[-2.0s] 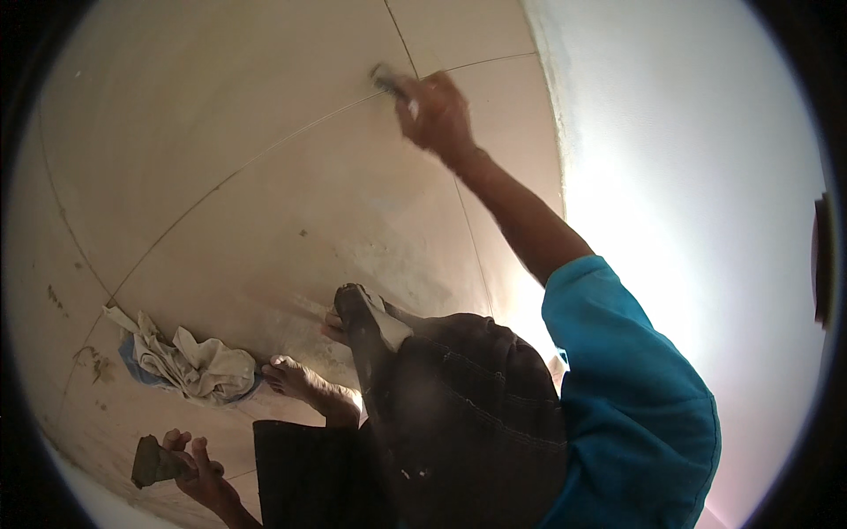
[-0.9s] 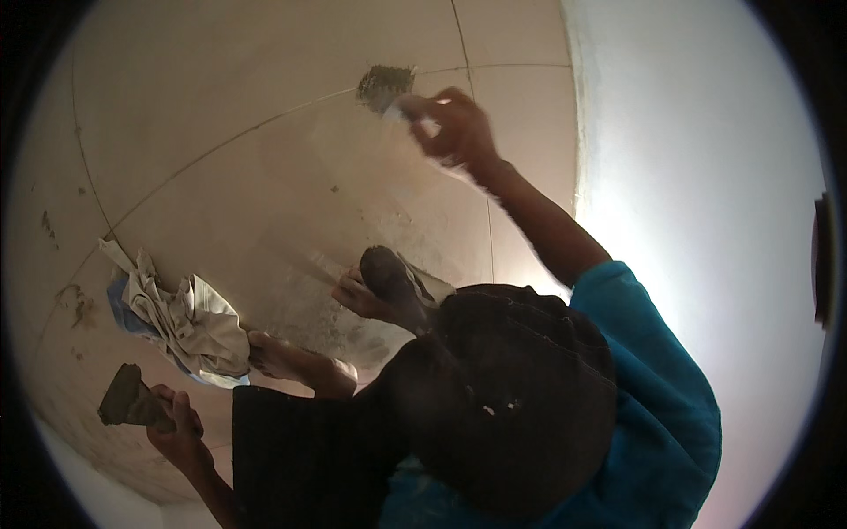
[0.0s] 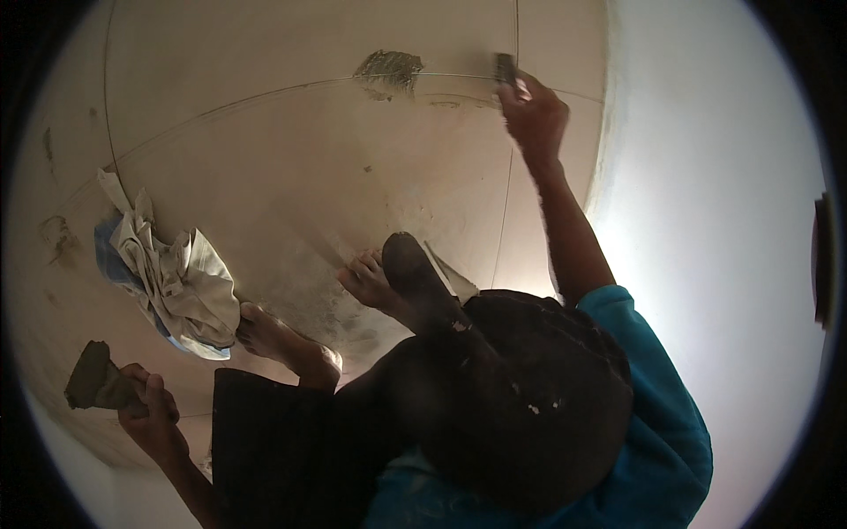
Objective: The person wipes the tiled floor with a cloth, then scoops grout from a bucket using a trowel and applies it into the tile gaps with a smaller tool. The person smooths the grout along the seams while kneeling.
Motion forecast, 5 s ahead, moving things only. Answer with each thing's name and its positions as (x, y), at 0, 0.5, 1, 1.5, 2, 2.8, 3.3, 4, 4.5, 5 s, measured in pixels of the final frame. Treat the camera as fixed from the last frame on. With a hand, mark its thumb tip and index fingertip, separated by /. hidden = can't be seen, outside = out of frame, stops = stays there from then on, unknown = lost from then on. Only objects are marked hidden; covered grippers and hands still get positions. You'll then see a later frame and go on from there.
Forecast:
small rectangular grout spreader: (506, 71) (377, 72) (314, 50) (442, 67) (451, 102) (516, 63) (550, 83) (520, 93) (260, 66) (309, 116)
grout-covered triangular trowel: (98, 381) (95, 384) (98, 394) (99, 388) (91, 362) (95, 371) (98, 356) (99, 351) (83, 355) (60, 162)
left hand: (153, 372)/(143, 375) (149, 373)/(142, 376) (154, 381)/(148, 385) (153, 379)/(146, 383) (149, 358)/(142, 362) (150, 363)/(142, 367) (154, 352)/(146, 358) (156, 355)/(147, 355) (142, 352)/(131, 357) (115, 188)/(105, 196)
right hand: (487, 92)/(494, 77) (377, 98)/(378, 71) (336, 67)/(312, 50) (474, 69)/(441, 76) (465, 120)/(462, 97) (504, 79)/(508, 63) (541, 93)/(550, 82) (515, 101)/(523, 95) (270, 87)/(282, 62) (310, 127)/(319, 94)

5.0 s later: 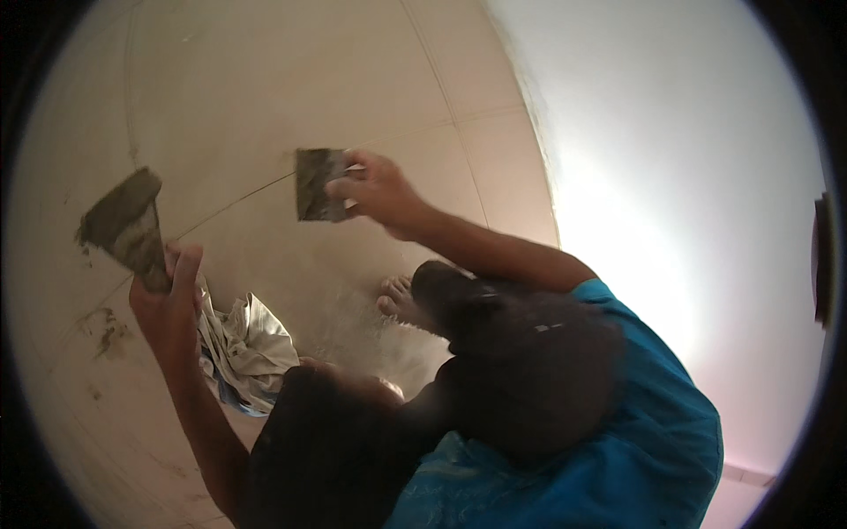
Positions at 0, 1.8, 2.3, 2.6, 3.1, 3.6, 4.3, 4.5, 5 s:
small rectangular grout spreader: (324, 184) (434, 86) (455, 89) (414, 75) (419, 35) outside outside outside outside
grout-covered triangular trowel: (130, 226) hidden hidden hidden (120, 319) (279, 16) (274, 25) (279, 29) (281, 28)
left hand: (188, 249)/(177, 257) (187, 447)/(206, 452) unknown
right hand: (329, 189)/(325, 169) (452, 96)/(434, 83) (469, 82)/(453, 78) (435, 77)/(419, 65) (441, 45)/(429, 35) outside outside outside outside

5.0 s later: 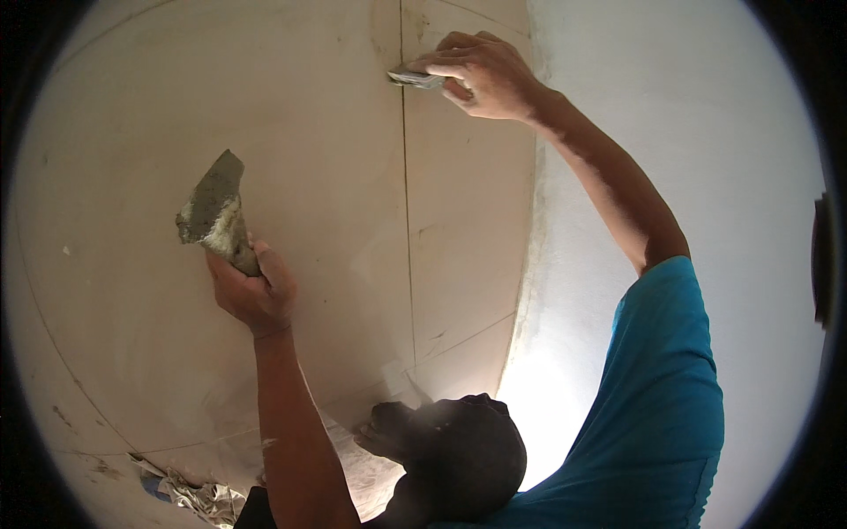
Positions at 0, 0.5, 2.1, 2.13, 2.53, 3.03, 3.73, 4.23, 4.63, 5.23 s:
small rectangular grout spreader: (417, 78) (444, 34) (422, 147) (418, 134) (435, 94) (423, 252) (452, 171) (408, 14) outside outside
grout-covered triangular trowel: (217, 212) (221, 206) (211, 203) (212, 204) (209, 206) (211, 201) (222, 212) (230, 214) (235, 209) (237, 207)
right hand: (450, 69)/(417, 57) (470, 53)/(454, 42) (450, 172)/(432, 155) (446, 157)/(426, 140) (471, 111)/(452, 93) (451, 241)/(427, 221) (469, 179)/(467, 146) (437, 24)/(421, 8) outside outside

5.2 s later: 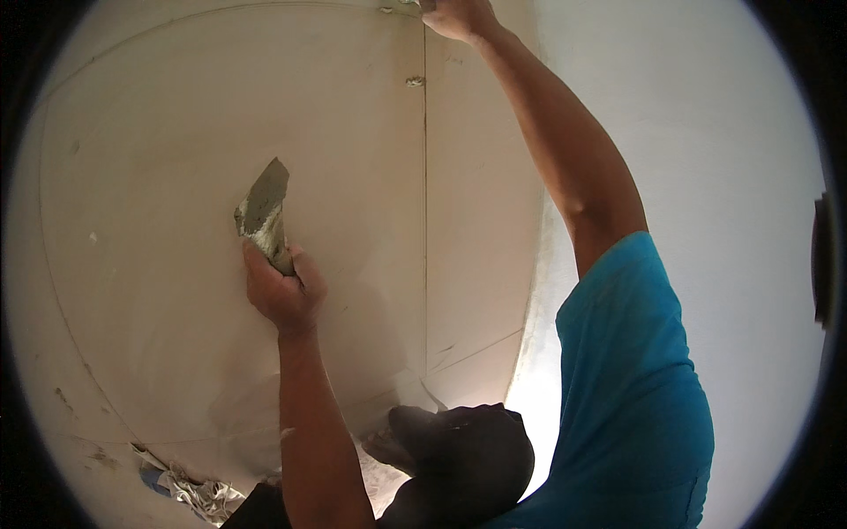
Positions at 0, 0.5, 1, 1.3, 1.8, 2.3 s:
small rectangular grout spreader: (423, 4) (427, 13) (445, 14) (410, 113) (449, 116) (418, 85)
grout-covered triangular trowel: (265, 214) (261, 215) (266, 213) (256, 217) (261, 209) (240, 208)
right hand: (425, 1)/outside (454, 26)/(441, 9) (455, 4)/outside (449, 120)/(428, 108) (474, 118)/(450, 103) (440, 94)/(426, 77)

